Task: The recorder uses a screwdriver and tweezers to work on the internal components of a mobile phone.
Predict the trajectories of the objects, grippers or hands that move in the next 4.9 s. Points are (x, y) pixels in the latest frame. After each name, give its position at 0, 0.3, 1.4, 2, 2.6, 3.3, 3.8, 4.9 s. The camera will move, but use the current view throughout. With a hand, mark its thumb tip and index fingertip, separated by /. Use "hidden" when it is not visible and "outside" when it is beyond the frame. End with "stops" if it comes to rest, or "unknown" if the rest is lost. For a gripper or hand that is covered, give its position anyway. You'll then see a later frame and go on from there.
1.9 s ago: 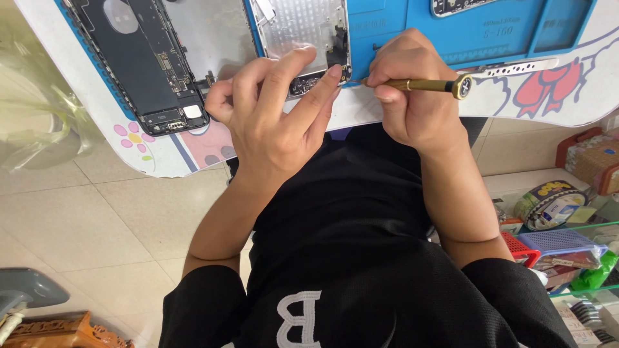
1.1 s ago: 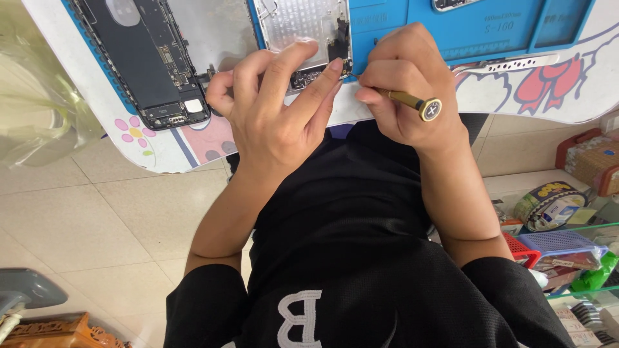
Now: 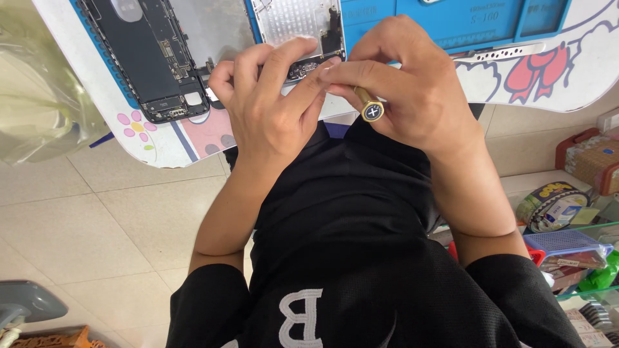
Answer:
gold screwdriver: (365, 99) (367, 76) hidden (373, 69) (375, 78) (404, 39) (394, 38) (398, 42)
right hand: (331, 90)/(332, 69) (352, 78)/(348, 42) (354, 68)/(380, 68) (351, 77)/(404, 68) (351, 64)/(372, 65) (368, 47)/(380, 54) (361, 44)/(367, 39) (364, 58)/(368, 40)

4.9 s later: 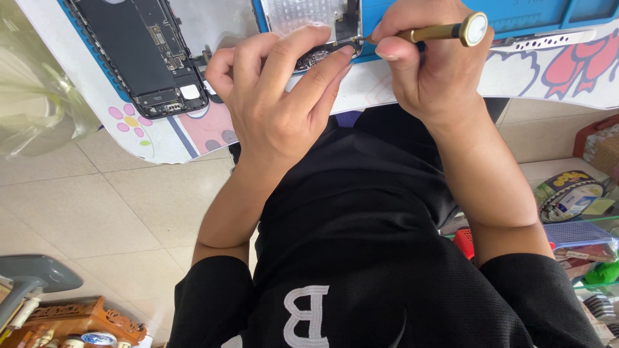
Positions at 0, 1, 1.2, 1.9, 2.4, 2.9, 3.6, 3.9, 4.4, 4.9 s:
gold screwdriver: (427, 34) (421, 44) (419, 43) (419, 43) (408, 31) (372, 49) (353, 53) hidden hidden hidden
left hand: (345, 62)/(347, 49) (346, 63)/(348, 50) (346, 63)/(348, 50) (345, 67)/(347, 51) (342, 66)/(344, 54) (337, 67)/(338, 54) (332, 67)/(333, 54) stops
right hand: (387, 52)/(392, 29) (375, 60)/(390, 33) (375, 57)/(386, 38) (378, 54)/(387, 36) (386, 60)/(409, 29) (397, 81)/(457, 70) (416, 49)/(425, 49) (384, 62)/(408, 30) (405, 46)/(411, 39) (434, 50)/(419, 59)

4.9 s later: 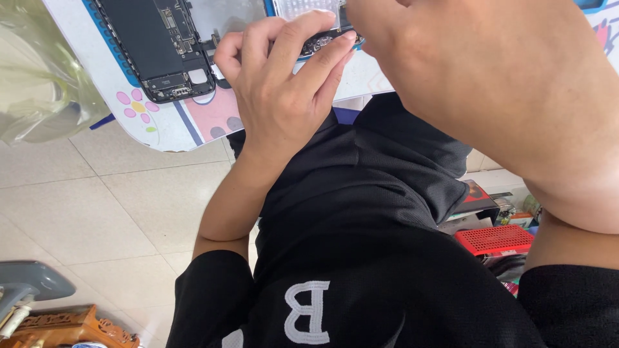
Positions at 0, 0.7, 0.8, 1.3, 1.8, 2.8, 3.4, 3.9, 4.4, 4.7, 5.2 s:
gold screwdriver: hidden (373, 30) (373, 30) (376, 29) (386, 34) (403, 42) (459, 10) (463, 8) (459, 15) (450, 21) (440, 30)
left hand: (342, 48)/(346, 35) (342, 48)/(344, 34) (340, 51)/(341, 37) (341, 46)/(342, 35) (342, 47)/(345, 36) (347, 51)/(350, 28) (350, 45)/(345, 18) (357, 46)/(350, 18) (353, 54)/(348, 19) (352, 54)/(346, 20) (352, 49)/(345, 14)
right hand: (441, 23)/(428, 31) (408, 34)/(439, 13) (383, 39)/(428, 7) (409, 29)/(425, 13) (425, 34)/(414, 38) (367, 49)/(377, 26) (430, 18)/(414, 10) (425, 17)/(419, 4) (419, 34)/(413, 11) (402, 42)/(401, 17) (386, 55)/(397, 19)

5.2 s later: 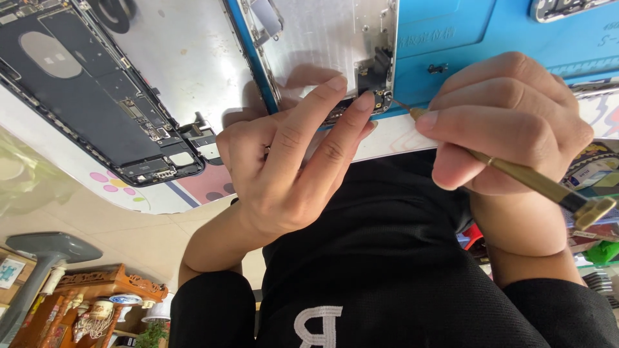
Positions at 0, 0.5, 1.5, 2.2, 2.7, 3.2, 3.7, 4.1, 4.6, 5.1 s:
gold screwdriver: (503, 166) (485, 174) (417, 142) (384, 164) (391, 174) (504, 165) outside outside outside outside
left hand: (373, 124)/(366, 96) (375, 132)/(367, 103) (367, 135)/(368, 116) (359, 144)/(362, 127) (355, 144)/(360, 131) (366, 144)/(360, 132) (366, 157)/(358, 155) (358, 181)/(339, 203) (369, 164)/(368, 176) (373, 171)/(371, 190)
right hand: (422, 185)/(440, 117) (401, 185)/(428, 124) (410, 167)/(446, 157) (400, 184)/(468, 169) (446, 183)/(491, 189) (492, 196)/(491, 200) (583, 185)/(618, 185) outside outside outside

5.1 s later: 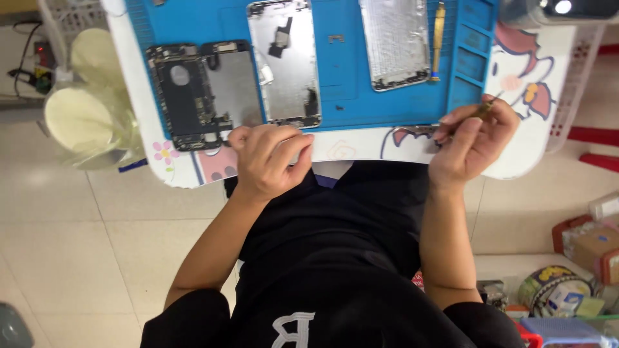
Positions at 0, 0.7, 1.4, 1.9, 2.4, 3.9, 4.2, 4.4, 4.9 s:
gold screwdriver: (483, 112) (466, 95) (446, 94) (442, 91) (441, 90) (445, 108) (387, 153) (380, 143) (375, 108)
small black phone speaker module: (280, 41) (280, 41) (280, 41) (280, 41) hidden (321, 127) (347, 159) (343, 161) (337, 122)
metal tweezers with perforated handle: (426, 129) (426, 129) (426, 129) (426, 129) (426, 129) (426, 129) (426, 129) (426, 129) (444, 139)
left hand: (310, 140)/(306, 138) (300, 150)/(297, 139) (283, 100)/(276, 95) unknown
right hand: (477, 117)/(485, 105) (463, 102)/(470, 91) (447, 102)/(450, 92) (442, 97)/(445, 88) (442, 96)/(445, 87) (437, 105)/(437, 100) (371, 150)/(368, 140) (360, 142)/(359, 139) (348, 108)/(357, 115)

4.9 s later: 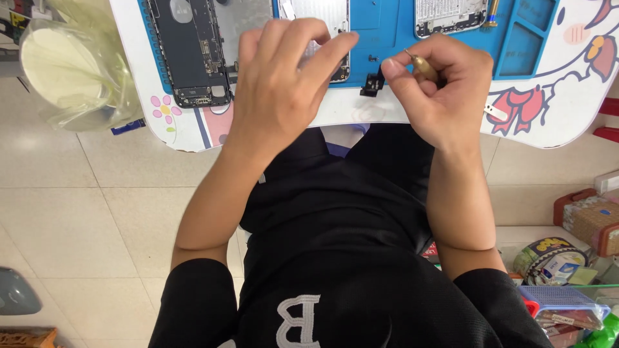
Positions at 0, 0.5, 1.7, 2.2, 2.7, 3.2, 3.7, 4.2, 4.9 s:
gold screwdriver: (424, 68) (401, 40) (373, 28) (380, 36) (377, 53) (373, 61) (377, 58) (388, 76) (371, 89)
small black phone speaker module: (373, 83) (353, 62) (340, 54) (343, 53) (347, 59) stops
left hand: (337, 70)/(346, 42) (329, 49)/(326, 43) (330, 59)/(327, 36) (341, 58)/(333, 33) (335, 63)/(340, 38) (321, 92)/(341, 60) (336, 99)/(349, 78) stops
right hand: (389, 66)/(399, 76) (368, 40)/(376, 51) (351, 37)/(359, 27) (368, 37)/(367, 33) (385, 53)/(365, 38) (384, 54)/(371, 40) (392, 58)/(376, 42) (382, 69)/(380, 62) (374, 83)/(360, 61)

